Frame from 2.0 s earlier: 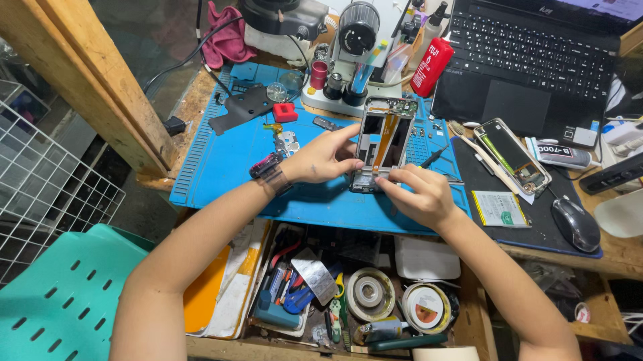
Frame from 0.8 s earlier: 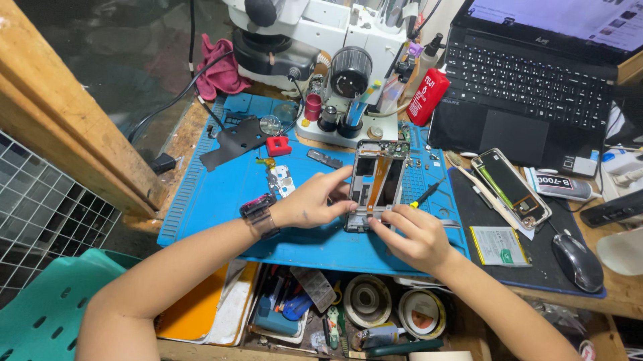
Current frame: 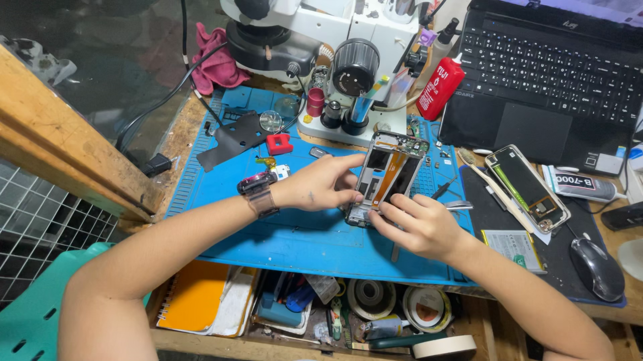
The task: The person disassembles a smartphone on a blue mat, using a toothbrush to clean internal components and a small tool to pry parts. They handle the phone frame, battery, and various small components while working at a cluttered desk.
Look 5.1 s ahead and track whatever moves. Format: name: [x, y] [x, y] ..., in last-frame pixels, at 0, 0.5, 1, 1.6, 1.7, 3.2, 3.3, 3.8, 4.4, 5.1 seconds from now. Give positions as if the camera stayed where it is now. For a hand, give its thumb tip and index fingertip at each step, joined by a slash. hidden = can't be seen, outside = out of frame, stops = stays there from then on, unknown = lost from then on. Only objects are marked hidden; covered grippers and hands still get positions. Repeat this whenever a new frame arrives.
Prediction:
open smartphone frame with orange flex cable: [387, 178] [379, 171] [378, 170] [375, 170] [376, 170] [380, 171] stops

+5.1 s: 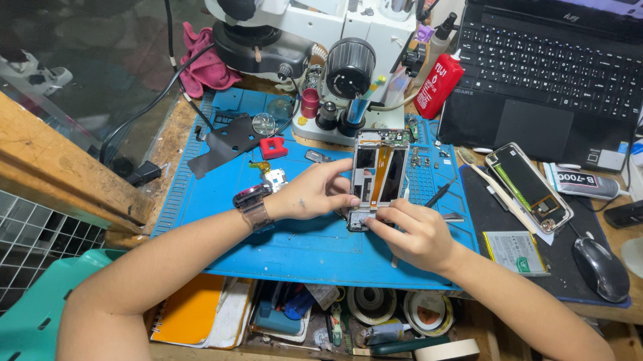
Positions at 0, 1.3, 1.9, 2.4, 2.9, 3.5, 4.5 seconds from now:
left hand: [355, 202]/[367, 175] [356, 202]/[367, 177] [355, 202]/[368, 173] [354, 203]/[366, 178] [355, 204]/[366, 178] [354, 202]/[357, 183] [353, 203]/[365, 176]

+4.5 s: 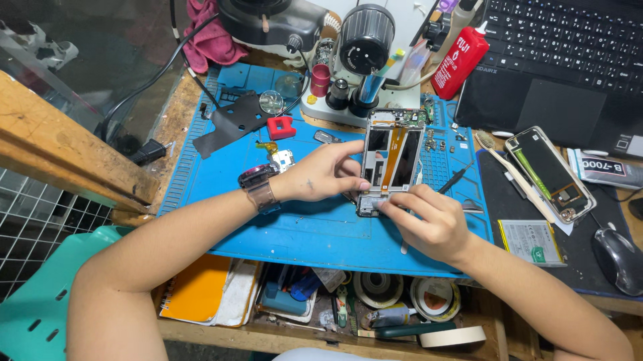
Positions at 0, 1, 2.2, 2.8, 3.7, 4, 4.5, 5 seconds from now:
open smartphone frame with orange flex cable: [391, 161] [389, 149] [387, 151] [381, 151] [383, 153] [388, 154] [382, 142] [390, 150]
cream toothbrush: [517, 178] hidden [529, 166] [425, 192] [424, 193] [425, 198] [453, 234] [453, 234]
flat metal pry tool: [435, 204] [503, 201] [498, 208] stops
black computer mouse: [619, 262] [619, 262] [619, 262] [619, 262] [619, 262] [619, 262] [619, 262] [625, 250]
left hand: [367, 186]/[379, 158] [363, 178]/[380, 143] [365, 179]/[376, 150] [358, 177]/[373, 143] [360, 178]/[374, 146] [364, 181]/[376, 151] [360, 169]/[351, 103] [365, 176]/[362, 108]
right hand: [395, 211]/[383, 201] [483, 180]/[483, 168] [528, 176]/[540, 171] [442, 202]/[419, 195] [442, 206]/[419, 196] [434, 209]/[428, 206] [490, 231]/[486, 209] [605, 245]/[625, 225]

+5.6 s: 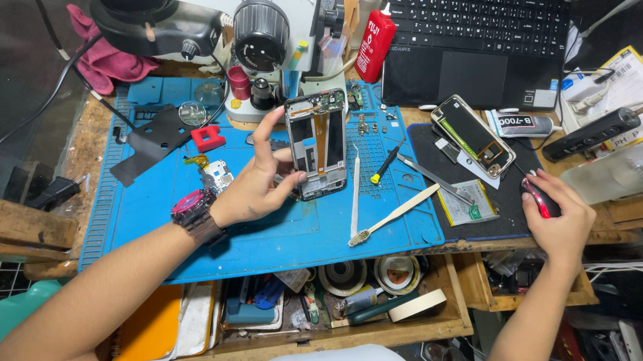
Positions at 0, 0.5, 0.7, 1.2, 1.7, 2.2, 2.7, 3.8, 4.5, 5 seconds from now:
open smartphone frame with orange flex cable: [318, 144] [319, 144] [319, 144] [319, 145] [320, 145] [319, 145] [319, 146] [324, 155] [319, 154] [317, 151]
flat metal pry tool: [436, 179] [436, 179] [436, 179] [436, 179] [436, 179] [436, 179] [436, 179] [436, 179] [440, 182] [479, 121]
black computer mouse: [542, 198] [544, 199] [544, 199] [536, 204] [536, 203] [535, 203] [533, 204] hidden [519, 211] [519, 211]
left hand: [300, 175]/[278, 109] [301, 175]/[279, 109] [301, 175]/[279, 109] [301, 176]/[279, 109] [302, 176]/[280, 110] [301, 177]/[279, 109] [300, 177]/[280, 110] [303, 193]/[311, 186] [296, 193]/[326, 152] [293, 189]/[306, 121]
right hand: [530, 197]/[532, 180] [533, 198]/[536, 183] [534, 198]/[536, 183] [524, 204]/[526, 189] [524, 203]/[526, 188] [523, 202]/[525, 187] [521, 204]/[523, 189] [463, 190]/[461, 179] [424, 178]/[430, 172] [466, 118]/[454, 92]

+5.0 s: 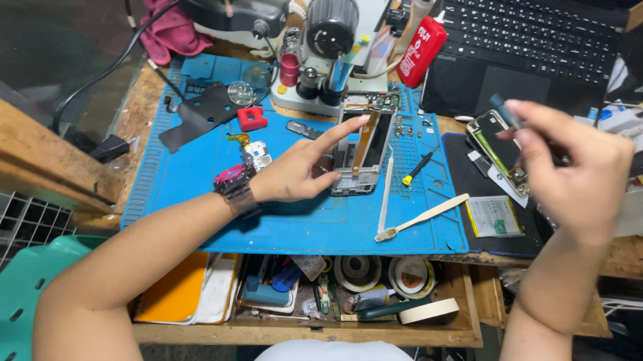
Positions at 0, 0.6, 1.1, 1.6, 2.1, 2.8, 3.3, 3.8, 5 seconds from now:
flat metal pry tool: [527, 135] [383, 185] [382, 184] [382, 184] [383, 185] [380, 185] stops
left hand: [334, 177]/[359, 113] [328, 174]/[327, 90] stops
right hand: [525, 129]/[518, 101] [381, 191]/[354, 180] [379, 191]/[352, 179] [381, 192]/[353, 180] [379, 193]/[351, 181] stops

